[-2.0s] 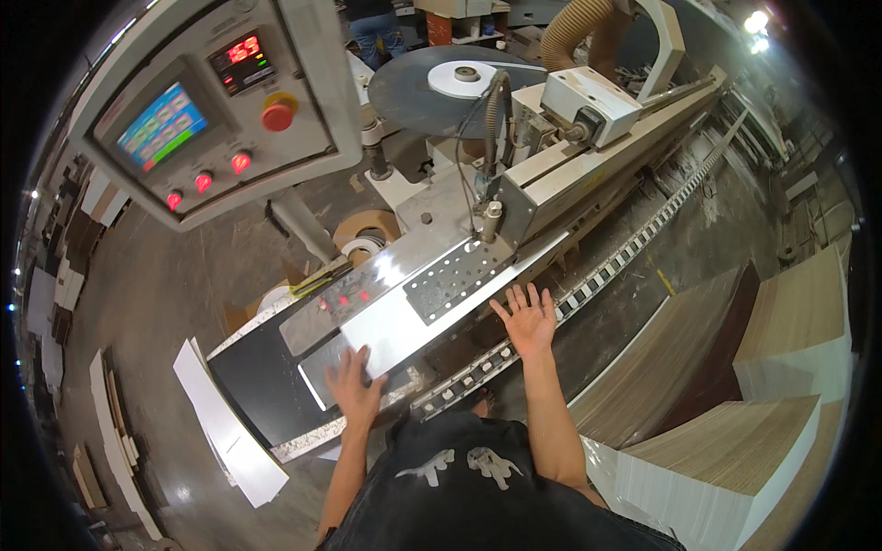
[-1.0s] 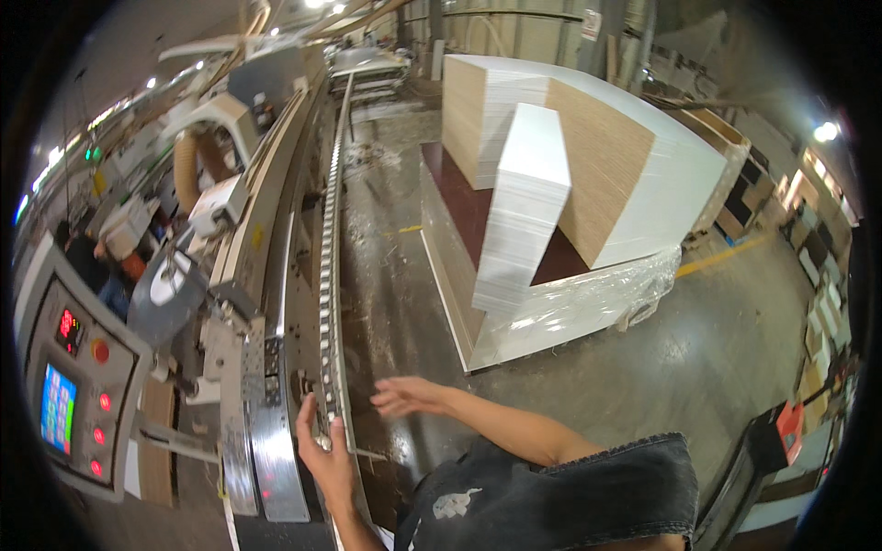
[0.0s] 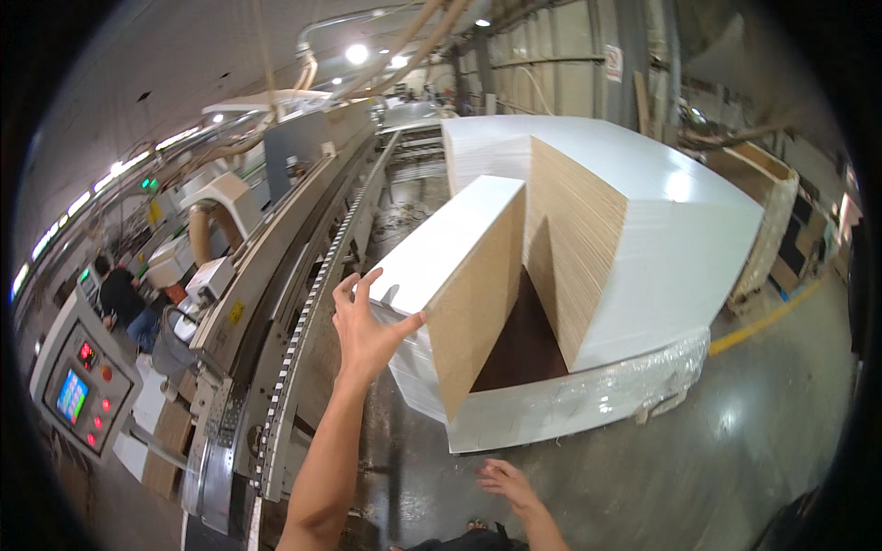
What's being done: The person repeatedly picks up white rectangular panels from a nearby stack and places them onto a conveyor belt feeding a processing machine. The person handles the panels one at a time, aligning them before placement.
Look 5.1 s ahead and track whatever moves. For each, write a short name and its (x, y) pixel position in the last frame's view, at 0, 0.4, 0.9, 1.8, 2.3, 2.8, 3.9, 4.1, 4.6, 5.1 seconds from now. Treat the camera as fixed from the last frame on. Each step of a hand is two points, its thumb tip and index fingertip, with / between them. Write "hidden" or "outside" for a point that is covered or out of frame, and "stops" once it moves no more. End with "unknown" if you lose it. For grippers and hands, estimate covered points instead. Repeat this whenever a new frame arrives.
white rectangular panel: (448, 241) (317, 352) (246, 497) (214, 504) (203, 468) (210, 431) (222, 356) hidden hidden hidden
white rectangular panel: hidden (462, 236) (462, 236) (462, 236) (462, 236) (462, 236) (462, 236) (462, 236) (447, 242) (398, 285)
left hand: (419, 321)/(375, 275) (268, 480)/(218, 405) outside outside outside (246, 519)/(222, 515) (262, 487)/(253, 472) (296, 468)/(286, 445) (425, 320)/(378, 283) (348, 403)/(309, 350)
right hand: (488, 467)/(485, 463) (392, 376)/(369, 362) (276, 497)/(274, 484) (238, 466)/(256, 449) (239, 447)/(257, 432) (251, 402)/(265, 391) (305, 468)/(312, 473) (373, 484)/(375, 486) (500, 494)/(499, 489) (473, 418)/(454, 412)

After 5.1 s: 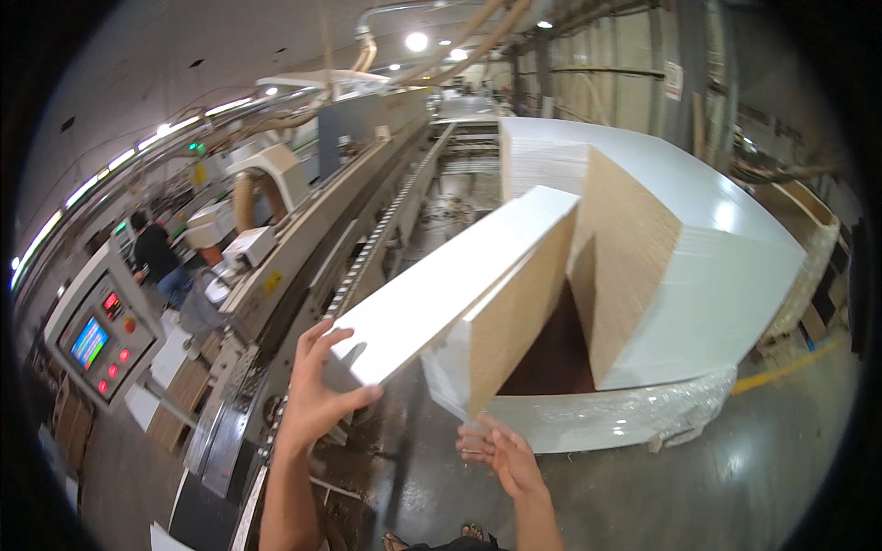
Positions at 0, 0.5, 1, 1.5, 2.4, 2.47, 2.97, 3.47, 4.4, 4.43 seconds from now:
white rectangular panel: (448, 282) (288, 436) (243, 511) (233, 472) (231, 416) (235, 414) (247, 407) (275, 341) hidden hidden
left hand: (379, 394)/(348, 334) (236, 549)/(223, 525) outside (236, 541)/(215, 535) (243, 505)/(219, 496) (245, 500)/(222, 492) (264, 450)/(240, 445) (247, 465)/(237, 454) (480, 326)/(437, 275) (479, 325)/(438, 274)
right hand: (500, 426)/(481, 417) (309, 448)/(308, 424) (266, 478)/(270, 475) (249, 465)/(270, 434) (263, 428)/(279, 388) (264, 422)/(281, 382) (264, 404)/(273, 417) (283, 364)/(282, 377) (490, 496)/(499, 490) (490, 495)/(499, 489)

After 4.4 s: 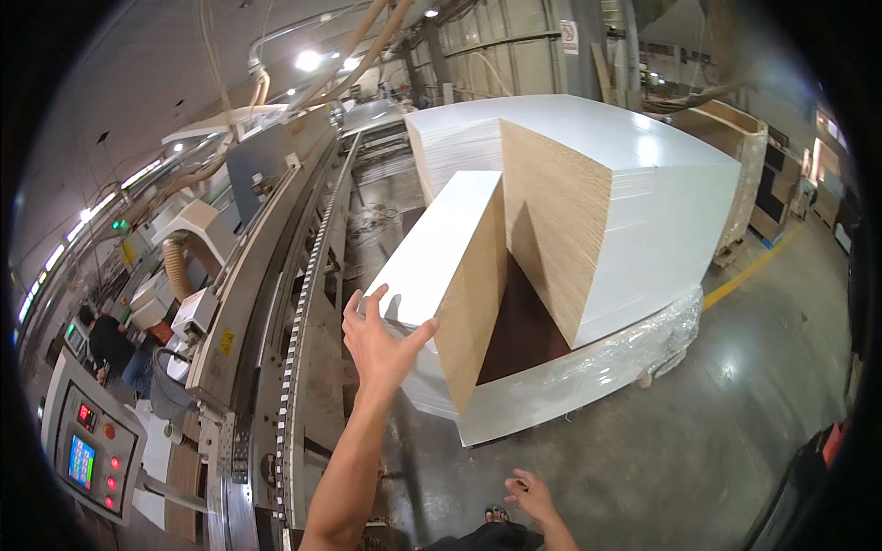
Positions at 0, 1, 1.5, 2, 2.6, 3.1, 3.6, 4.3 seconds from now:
white rectangular panel: (437, 241) (295, 538) (263, 536) (254, 511) (252, 459) (262, 417) hidden hidden
white rectangular panel: hidden (441, 247) (441, 247) (441, 247) (441, 247) (441, 247) (441, 247) (386, 304)
left hand: (435, 327)/(379, 289) outside outside outside (275, 531)/(252, 536) (280, 481)/(251, 479) (379, 392)/(344, 353) (363, 412)/(326, 361)
right hand: (507, 483)/(514, 474) (308, 513)/(307, 503) (268, 517)/(273, 495) (272, 498)/(272, 469) (266, 435)/(271, 422) (341, 468)/(346, 457) (383, 461)/(387, 450) (405, 429)/(401, 417)

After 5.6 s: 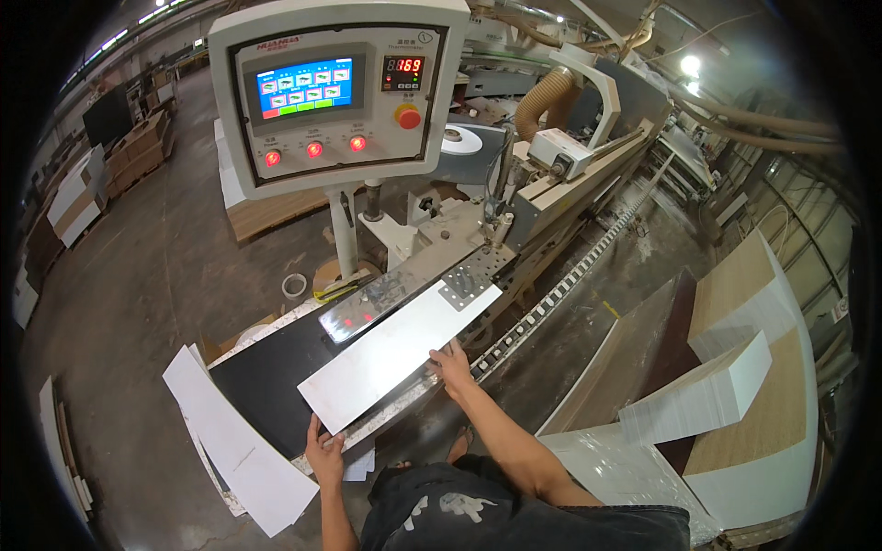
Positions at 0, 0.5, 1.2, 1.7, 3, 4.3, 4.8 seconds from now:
white rectangular panel: (397, 347) (428, 325) (491, 282) (543, 262) hidden hidden hidden
white rectangular panel: (748, 372) (748, 372) (748, 372) (748, 372) (682, 385) (414, 328) (450, 306)
left hand: (342, 435)/(315, 414) (355, 417)/(339, 399) (439, 343)/(416, 335) (515, 324)/(508, 305) (621, 421)/(588, 341) (336, 436)/(310, 409) (373, 400)/(359, 387)
right hand: (429, 350)/(445, 333) (451, 340)/(461, 317) (512, 332)/(511, 323) (528, 395)/(524, 387) (713, 407)/(702, 391) (427, 361)/(444, 336) (459, 328)/(469, 314)

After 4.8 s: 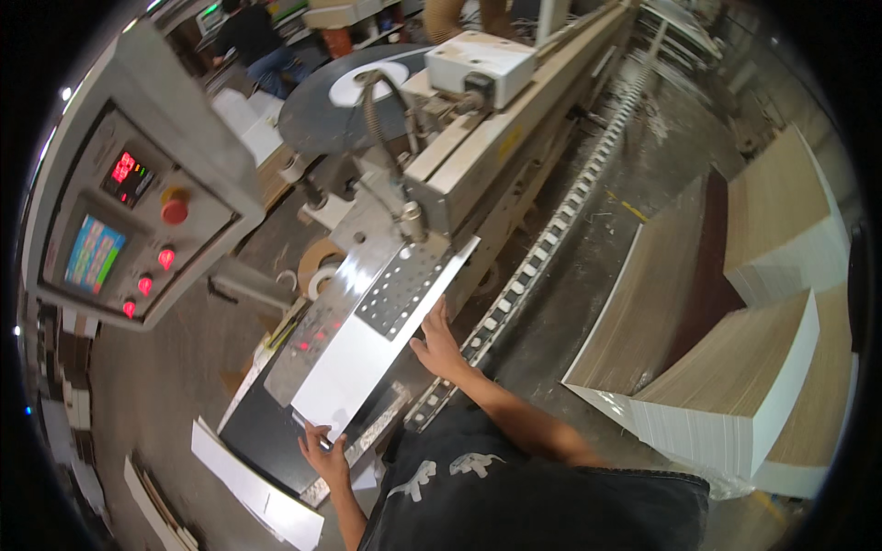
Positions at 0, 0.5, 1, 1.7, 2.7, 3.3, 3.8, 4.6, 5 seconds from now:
white rectangular panel: (375, 344) (425, 291) (535, 308) hidden hidden hidden hidden hidden hidden
white rectangular panel: (786, 379) (786, 379) (786, 379) (784, 388) (416, 423) (347, 385) (360, 363) (420, 280) (477, 230)
left hand: (344, 438)/(327, 431) (389, 373)/(368, 359) (598, 401)/(598, 369) (727, 465)/(749, 430) (356, 509)/(330, 475) (323, 472)/(297, 455) (329, 459)/(298, 446) (394, 364)/(361, 344) (406, 369)/(398, 346)
right hand: (411, 340)/(424, 314) (487, 356)/(496, 336) (509, 424)/(517, 403) (590, 449)/(584, 429) (433, 433)/(432, 421) (373, 401)/(394, 366) (384, 384)/(400, 351) (406, 352)/(403, 337) (449, 289)/(441, 282)

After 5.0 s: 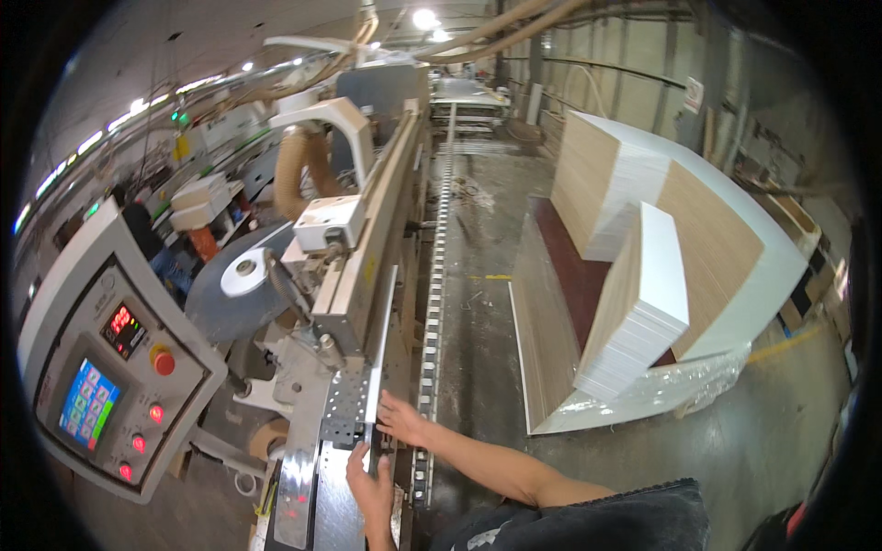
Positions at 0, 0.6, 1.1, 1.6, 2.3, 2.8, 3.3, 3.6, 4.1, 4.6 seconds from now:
white rectangular panel: (661, 262) (661, 262) (663, 262) (626, 321) (405, 513) (349, 517) (338, 491) (344, 467) (355, 430) (382, 348)
left hand: (384, 462)/(367, 448) (645, 356)/(630, 317) (667, 332)/(644, 296) (594, 441)/(568, 377) outside outside outside outside (379, 493)/(350, 491) (383, 487)/(357, 477)
right hand: (382, 392)/(375, 398) (546, 424)/(523, 426) (579, 424)/(555, 426) (646, 353)/(616, 348) (428, 500)/(424, 495) (369, 506)/(371, 470) (383, 492)/(377, 465) (382, 455)/(373, 429) (385, 422)/(373, 422) (388, 362)/(374, 384)

